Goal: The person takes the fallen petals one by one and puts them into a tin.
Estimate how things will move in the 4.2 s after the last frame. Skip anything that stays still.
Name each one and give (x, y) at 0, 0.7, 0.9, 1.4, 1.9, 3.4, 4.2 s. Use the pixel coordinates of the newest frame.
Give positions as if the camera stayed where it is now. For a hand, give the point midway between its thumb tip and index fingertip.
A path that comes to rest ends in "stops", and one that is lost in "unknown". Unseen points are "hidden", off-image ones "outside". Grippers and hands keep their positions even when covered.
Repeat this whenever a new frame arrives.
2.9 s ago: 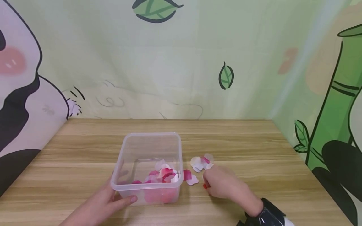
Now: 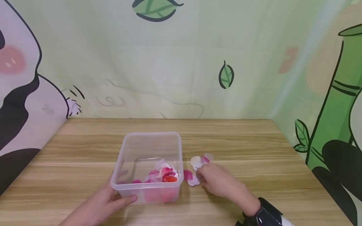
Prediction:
translucent pale petal: hidden hidden (202, 172) (189, 162) (176, 168) (169, 175) (169, 175)
pinkish-white petal: (194, 181) (199, 189) (199, 189) (199, 189) (199, 189) (199, 190) (198, 180)
right hand: (198, 177) (202, 174) (199, 168) (189, 159) (178, 165) (198, 185) (198, 176)

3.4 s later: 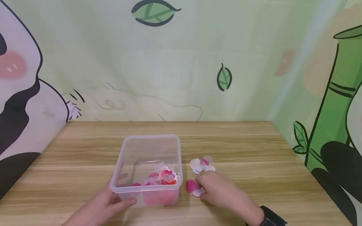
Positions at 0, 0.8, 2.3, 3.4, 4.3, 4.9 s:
pinkish-white petal: (198, 192) (197, 183) (175, 167) (169, 181) stops
round magenta petal: (191, 186) (191, 186) (191, 186) (193, 183) (192, 162) (182, 165)
right hand: (198, 187) (198, 178) (179, 165) (192, 181) (189, 161) (181, 163)

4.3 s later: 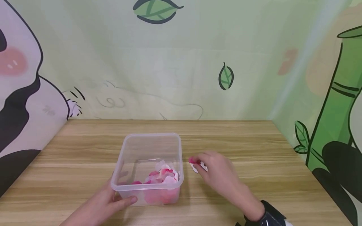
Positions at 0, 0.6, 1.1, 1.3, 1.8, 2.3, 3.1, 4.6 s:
round magenta petal: (193, 161) (183, 163) (174, 165) (170, 171) stops
small white petal: (205, 168) (205, 168) (205, 168) (205, 168) (205, 168) (209, 168) (208, 169) (179, 161)
right hand: (190, 160) (182, 162) (177, 163) (181, 160) (198, 152) (207, 164) (208, 167) (182, 161)

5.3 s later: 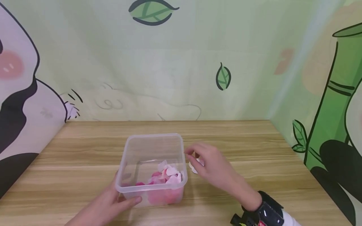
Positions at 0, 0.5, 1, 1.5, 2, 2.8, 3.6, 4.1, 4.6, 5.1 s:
translucent pale pink petal: hidden hidden hidden (202, 164) (199, 156) (181, 157) hidden hidden hidden hidden
cream petal: (191, 165) (191, 165) (191, 165) (191, 165) (191, 165) (191, 165) (191, 165) (192, 165) (196, 169) (200, 167)
right hand: (184, 153) (196, 160) (198, 166) (198, 164) (198, 155) (184, 156) (195, 158) (194, 167) (198, 169) (198, 162)

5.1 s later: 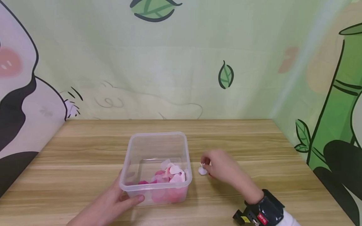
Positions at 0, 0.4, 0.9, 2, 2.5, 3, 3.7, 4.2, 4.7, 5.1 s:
lavender-white petal: (203, 171) (198, 161) (195, 150) (165, 169) stops
cream petal: (202, 167) (206, 165) (206, 165) (206, 165) (206, 165) (205, 165) (205, 163) (205, 153) (191, 150) (181, 157)
right hand: (200, 162) (198, 155) (196, 144) (187, 152) (199, 155) (205, 166) (204, 161) (203, 154) (191, 153) (184, 160)

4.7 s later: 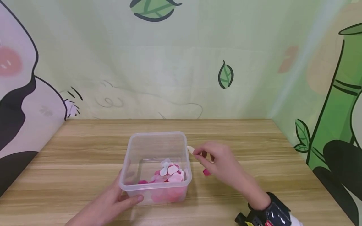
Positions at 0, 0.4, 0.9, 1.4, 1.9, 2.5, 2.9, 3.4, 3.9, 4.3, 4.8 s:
cream petal: (191, 149) (181, 156) (183, 176) (183, 176) (183, 176) (183, 176) (183, 176) (183, 176) (183, 176) (183, 176) hidden
deep pink petal: (206, 172) (206, 172) (206, 172) (206, 172) (207, 170) (207, 161) (198, 162) (193, 157) (192, 152) (180, 161) (181, 176)
right hand: (191, 153) (184, 160) (197, 149) (212, 165) (211, 169) (208, 159) (200, 161) (193, 161) (190, 158) (186, 160) (183, 158)

